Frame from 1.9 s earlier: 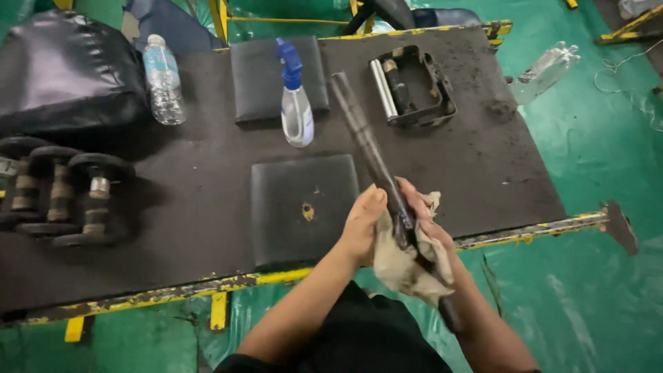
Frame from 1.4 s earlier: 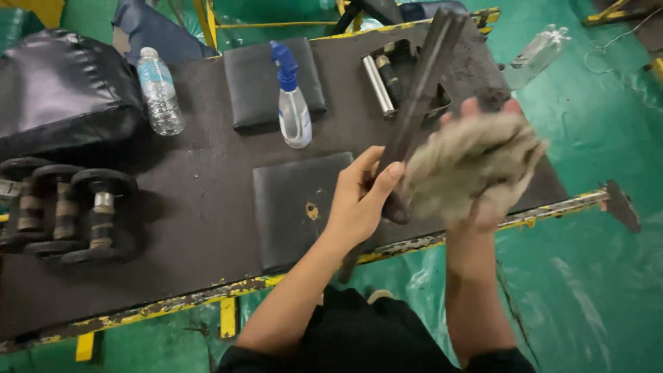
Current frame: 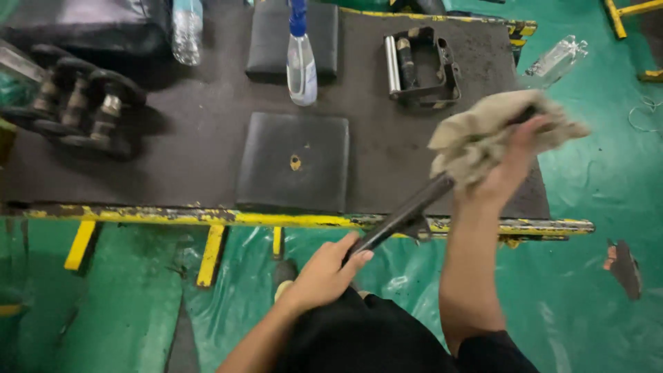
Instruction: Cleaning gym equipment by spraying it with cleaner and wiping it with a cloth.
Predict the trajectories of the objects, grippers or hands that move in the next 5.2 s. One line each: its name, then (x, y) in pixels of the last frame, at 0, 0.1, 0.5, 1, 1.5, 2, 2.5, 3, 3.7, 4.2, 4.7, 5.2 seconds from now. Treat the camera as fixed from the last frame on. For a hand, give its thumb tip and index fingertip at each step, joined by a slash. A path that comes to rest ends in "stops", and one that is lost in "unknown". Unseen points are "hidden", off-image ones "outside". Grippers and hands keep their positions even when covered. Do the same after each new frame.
long dark metal bar: (430, 194) (407, 189) (357, 163) (324, 152) (355, 173) (374, 142) (375, 140) (335, 126) (329, 131) (360, 132) (412, 136) (327, 148)
beige cloth: (492, 133) (433, 140) (412, 114) (406, 124) (432, 152) (369, 170) (382, 188) (347, 165) (325, 135) (355, 169) (374, 205) (369, 244)
left hand: (372, 258)/(363, 259) (361, 245)/(348, 234) (291, 242)/(288, 234) (236, 221)/(239, 239) (275, 231)/(280, 249) (324, 226)/(328, 245) (326, 225)/(339, 240) (306, 205)/(323, 215) (274, 205)/(286, 233) (301, 200)/(300, 221) (358, 218)/(362, 223) (368, 189)/(372, 170)
right hand: (525, 138)/(516, 115) (487, 144)/(481, 121) (463, 91)/(447, 77) (433, 104)/(435, 106) (464, 130)/(450, 128) (390, 150)/(383, 150) (369, 181)/(374, 165) (377, 130)/(356, 131) (400, 134)/(377, 123) (372, 162)/(367, 149) (380, 199)/(380, 186) (358, 243)/(359, 209)

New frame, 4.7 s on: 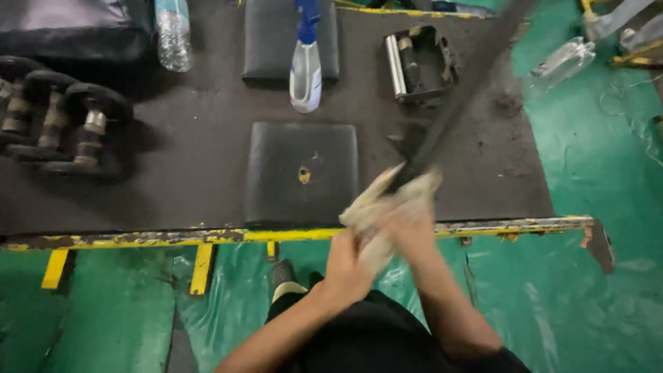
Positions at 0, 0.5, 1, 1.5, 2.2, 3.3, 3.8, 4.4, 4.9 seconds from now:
long dark metal bar: (430, 145) (342, 160) (320, 126) (335, 163) (150, 174) (146, 111) (127, 102) (154, 115) (154, 115)
beige cloth: (383, 212) (384, 254) (382, 277) (351, 129) (189, 199) (216, 115) (196, 111) (314, 137) (440, 140)
water bottle with light blue label: (173, 29) (173, 29) (173, 29) (173, 29) (173, 29) (170, 56) (155, 43) (169, 44) (169, 44)
left hand: (376, 232)/(377, 236) (391, 206)/(391, 184) (340, 181)/(343, 189) (279, 219)/(271, 241) (160, 184)/(130, 155) (148, 133)/(131, 100) (154, 128)/(129, 101) (295, 147)/(297, 122) (424, 118)/(414, 85)
right hand: (389, 205)/(389, 192) (372, 254)/(370, 219) (360, 259)/(358, 240) (352, 98)/(366, 81) (166, 197)/(174, 174) (178, 88)/(199, 95) (143, 82)/(188, 93) (315, 147)/(321, 111) (430, 173)/(453, 131)

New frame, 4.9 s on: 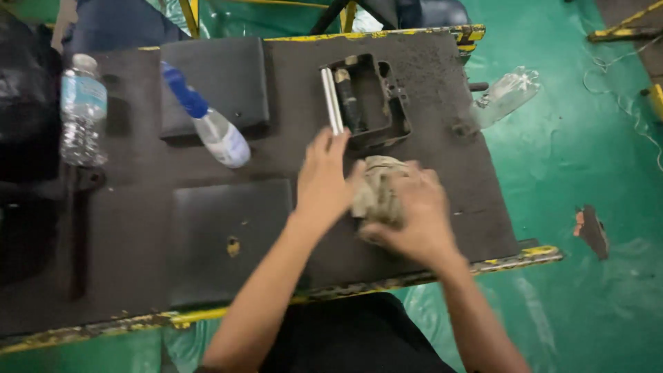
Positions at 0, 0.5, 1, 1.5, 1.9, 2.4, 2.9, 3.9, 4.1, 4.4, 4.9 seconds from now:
beige cloth: (381, 190) (419, 197) (433, 195) (457, 179) (474, 204) (454, 247) (466, 236) (493, 217) (496, 225) (488, 225) (456, 220)
spray bottle with blue nozzle: (212, 126) (212, 126) (212, 126) (212, 126) (212, 126) (224, 132) (310, 255) (373, 290) (371, 261) (358, 229) (316, 222)
cable handle with chrome grip: (357, 98) (349, 95) (335, 114) (377, 216) (382, 206) stops
left hand: (359, 169)/(344, 134) (346, 143)/(337, 134) (344, 162)/(323, 153) (374, 267)/(365, 263) (307, 211)/(268, 180) (233, 113)/(201, 69) (353, 205)/(345, 218) (416, 232)/(409, 246) (411, 202)/(405, 222) (388, 170)/(381, 192) (339, 165)/(339, 167)
right hand: (374, 227)/(394, 180) (420, 210)/(416, 188) (439, 202)/(437, 195) (471, 186)/(467, 180) (477, 211)/(474, 200) (482, 264)/(473, 247) (502, 263)/(485, 246) (542, 229)/(511, 215) (548, 231)/(519, 218) (543, 229)/(517, 219) (473, 224)/(452, 211)

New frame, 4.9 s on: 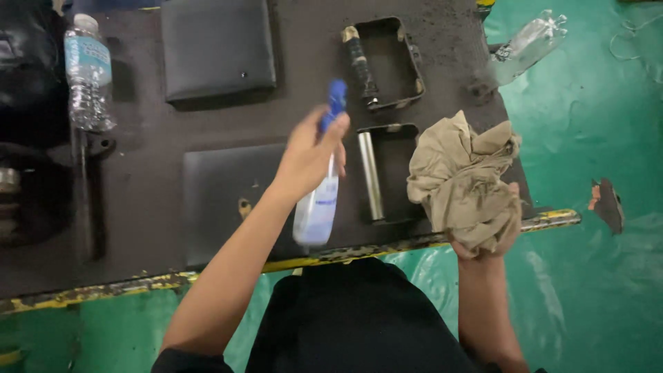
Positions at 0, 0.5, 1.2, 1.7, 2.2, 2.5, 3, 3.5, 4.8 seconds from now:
beige cloth: (466, 181) (368, 137) (392, 182) (409, 160) (409, 165) (406, 165) (413, 174) (409, 141) (526, 161)
spray bottle with blue nozzle: (321, 181) (263, 69) (268, 81) stops
cable handle with chrome grip: (392, 173) (392, 173) (394, 157) (397, 146) (399, 146) (401, 147) (403, 157) (381, 153) (420, 178)
left hand: (345, 118)/(345, 123) (276, 54)/(238, 14) (340, 169)/(362, 143) (360, 128)/(343, 121) (359, 135)/(361, 111) (359, 135)/(361, 111) (376, 145)/(373, 143) (380, 155)/(359, 149) (424, 186)/(390, 187)
right hand: (484, 185)/(463, 173) (349, 151)/(376, 130) (359, 187)/(360, 151) (363, 186)/(369, 160) (366, 191)/(370, 164) (373, 189)/(370, 162) (402, 192)/(391, 161) (369, 167)/(377, 138) (517, 155)/(508, 137)

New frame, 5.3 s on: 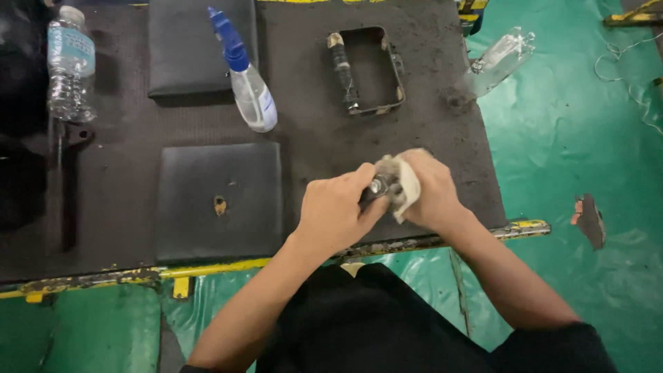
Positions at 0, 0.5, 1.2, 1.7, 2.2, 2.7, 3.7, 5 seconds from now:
beige cloth: (402, 186) (409, 191) (357, 174) (391, 178) (407, 167) (369, 157) (390, 166) (395, 180)
cable handle with chrome grip: (388, 184) (375, 178) (357, 188) (384, 186) (408, 182) (390, 180) (406, 194) (403, 200)
left hand: (390, 199)/(372, 183) (382, 185)/(360, 176) (365, 196)/(355, 171) (398, 188)/(370, 180) (423, 193)/(398, 173) (413, 194)/(380, 176) (424, 205)/(391, 192) (422, 216)/(389, 199)
right hand: (392, 198)/(393, 166) (402, 155)/(430, 116) (353, 205)/(360, 171) (390, 201)/(394, 173) (405, 190)/(410, 166) (382, 182)/(385, 160) (395, 192)/(403, 175) (392, 209)/(393, 184)

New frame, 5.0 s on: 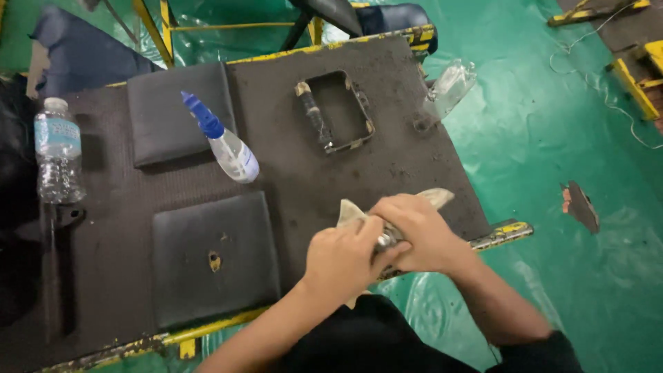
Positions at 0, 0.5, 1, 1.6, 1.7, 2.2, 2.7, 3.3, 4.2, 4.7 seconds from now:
beige cloth: (378, 220) (394, 213) (382, 202) (388, 210) (382, 207) (388, 214) (377, 208) (366, 206) (408, 202) (352, 234)
cable handle with chrome grip: (388, 238) (393, 228) (398, 231) (393, 229) (388, 232) (386, 230) (387, 236) (377, 234) (350, 222) (341, 246)
left hand: (409, 253)/(375, 240) (407, 241)/(375, 234) (414, 243)/(383, 231) (413, 239)/(377, 232) (408, 239)/(377, 226) (400, 241)/(370, 230) (403, 247)/(371, 236) (396, 245)/(366, 227) (317, 230)/(319, 228) (359, 260)/(357, 224)
right hand: (381, 248)/(377, 224) (395, 233)/(399, 211) (389, 228)/(393, 205) (382, 238)/(383, 218) (379, 231)/(380, 209) (386, 232)/(392, 208) (381, 234)/(390, 212) (369, 231)/(372, 211) (408, 206)/(401, 183) (350, 251)/(338, 219)

